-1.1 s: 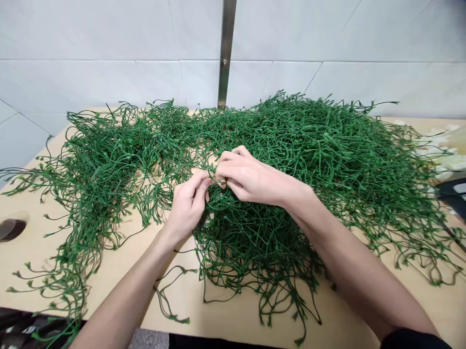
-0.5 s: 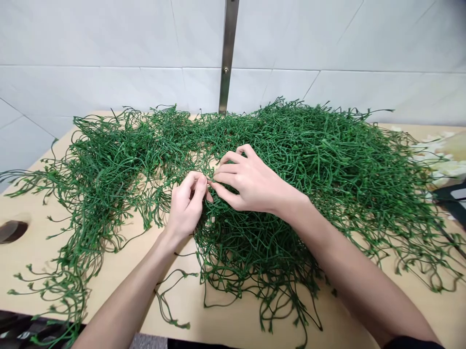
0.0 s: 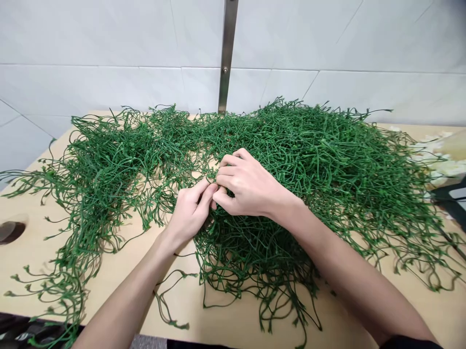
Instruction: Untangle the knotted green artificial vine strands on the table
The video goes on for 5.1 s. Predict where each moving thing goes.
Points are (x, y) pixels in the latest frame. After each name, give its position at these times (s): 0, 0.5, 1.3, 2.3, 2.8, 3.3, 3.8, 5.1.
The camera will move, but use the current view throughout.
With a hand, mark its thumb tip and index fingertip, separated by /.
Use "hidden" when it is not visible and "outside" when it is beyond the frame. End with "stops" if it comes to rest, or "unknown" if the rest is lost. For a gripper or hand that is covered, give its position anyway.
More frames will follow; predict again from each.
green artificial vine strand: (214, 184) (209, 173) (209, 178) (215, 182) (215, 186) (215, 186) (212, 179) (211, 177)
left hand: (214, 186)/(210, 203) (197, 171)/(207, 178) (209, 185)/(200, 185) (207, 184)/(209, 183) (210, 188)/(213, 190) (212, 186)/(211, 190) (208, 182)/(205, 183) (210, 182)/(213, 187)
right hand: (215, 185)/(223, 193) (223, 173)/(219, 179) (217, 180)/(217, 183) (218, 189)/(232, 194) (216, 189)/(230, 198) (221, 191)/(228, 199) (219, 182)/(217, 180) (216, 178)/(209, 178)

